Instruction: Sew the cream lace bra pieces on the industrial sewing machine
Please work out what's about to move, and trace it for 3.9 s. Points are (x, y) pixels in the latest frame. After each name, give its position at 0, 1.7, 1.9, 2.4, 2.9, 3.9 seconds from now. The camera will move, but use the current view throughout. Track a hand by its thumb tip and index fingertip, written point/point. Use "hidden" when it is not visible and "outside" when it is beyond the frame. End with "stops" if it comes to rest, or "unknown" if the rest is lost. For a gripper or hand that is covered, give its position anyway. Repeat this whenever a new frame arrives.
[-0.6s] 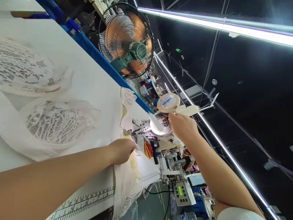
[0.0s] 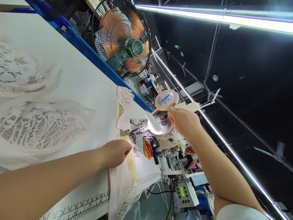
round JUKI machine cover: (167, 100) (167, 100) (167, 100) (167, 100) (162, 115) (157, 118)
white sewing thread: (149, 130) (173, 112) (170, 98) (140, 110) (136, 107) (148, 153)
right hand: (173, 115)/(172, 119) (181, 115)/(176, 115) (175, 98)/(174, 101) (144, 106)/(144, 104) (144, 106)/(145, 104) (161, 163)/(164, 169)

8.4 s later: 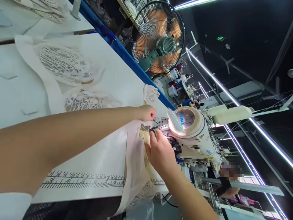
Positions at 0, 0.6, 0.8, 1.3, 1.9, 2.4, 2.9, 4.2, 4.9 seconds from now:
red and orange scissors: (167, 149) (167, 149) (167, 149) (167, 149) (167, 149) (167, 149) (167, 149) (162, 175) (170, 150)
white sewing thread: (153, 123) (153, 133) (152, 133) (142, 130) (176, 187) (172, 157) (164, 145) (164, 145) (164, 149)
left hand: (150, 121)/(150, 121) (156, 132)/(153, 134) (151, 139)/(149, 140) (129, 148)/(132, 146) (175, 188)/(178, 196) (171, 159)/(163, 161) (167, 150)/(158, 150) (164, 150)/(157, 150) unknown
right hand: (148, 142)/(149, 135) (156, 147)/(157, 141) (155, 142)/(153, 141) (143, 136)/(142, 131) (168, 180)/(161, 176) (177, 160)/(170, 157) (168, 145)/(163, 144) (182, 173)/(162, 179) (176, 152)/(179, 159)

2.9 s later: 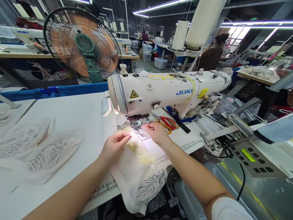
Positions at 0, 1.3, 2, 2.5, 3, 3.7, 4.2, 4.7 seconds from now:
red and orange scissors: (167, 123) (149, 157) (164, 124) (161, 121) stops
white sewing thread: (136, 131) (132, 134) (136, 135) (140, 136) (131, 135) (130, 131) (130, 123) (130, 125)
right hand: (144, 127)/(141, 130) (150, 147)/(143, 163) (166, 122)/(171, 127) (142, 141)/(140, 143) (130, 136)/(128, 138) (134, 129)/(132, 133) (136, 126)/(136, 131) (135, 127)/(136, 131)

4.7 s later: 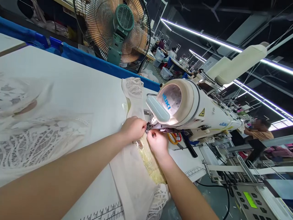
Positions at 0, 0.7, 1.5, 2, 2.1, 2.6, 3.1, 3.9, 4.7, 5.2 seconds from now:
white sewing thread: (147, 129) (147, 129) (147, 129) (147, 129) (148, 129) (146, 124) (147, 126) (149, 129) (143, 120) (140, 117)
left hand: (142, 128)/(142, 133) (143, 129)/(144, 133) (143, 129)/(144, 134) (142, 130)/(144, 134) (142, 130)/(143, 133) (139, 123)/(144, 120) (143, 125)/(145, 127) (145, 128)/(148, 131) (141, 119)/(141, 119) (136, 112)/(135, 111)
right hand: (152, 132)/(150, 138) (151, 132)/(149, 137) (151, 132)/(149, 136) (151, 131)/(149, 135) (150, 131)/(149, 135) (149, 131)/(148, 134) (150, 131)/(148, 133) (149, 132)/(150, 135) (169, 163)/(164, 153) unknown

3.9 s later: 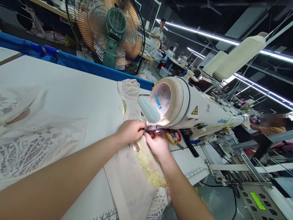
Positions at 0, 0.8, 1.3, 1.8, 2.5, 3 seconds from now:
white sewing thread: (146, 131) (139, 122) (135, 119) (137, 118) hidden hidden
left hand: (141, 130)/(145, 133) (137, 121)/(137, 121) (131, 114)/(130, 113) (132, 116)/(133, 115) (135, 128)/(138, 129) (134, 126)/(138, 126)
right hand: (146, 134)/(147, 137) (165, 166)/(161, 155) unknown

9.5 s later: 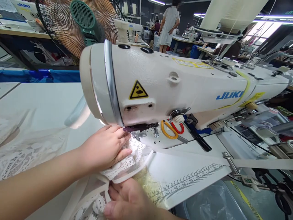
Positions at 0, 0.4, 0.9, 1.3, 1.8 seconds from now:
cream lace bra piece: (114, 171) (108, 178) (100, 191) (98, 192) (98, 177)
left hand: (130, 149)/(129, 138) (126, 156)/(131, 142) (124, 178)/(137, 171) (124, 189)/(140, 178) (121, 164)/(135, 161)
right hand: outside/(88, 182) outside/(85, 190) (148, 170)/(136, 165) (153, 174)/(139, 166) (145, 165)/(136, 151)

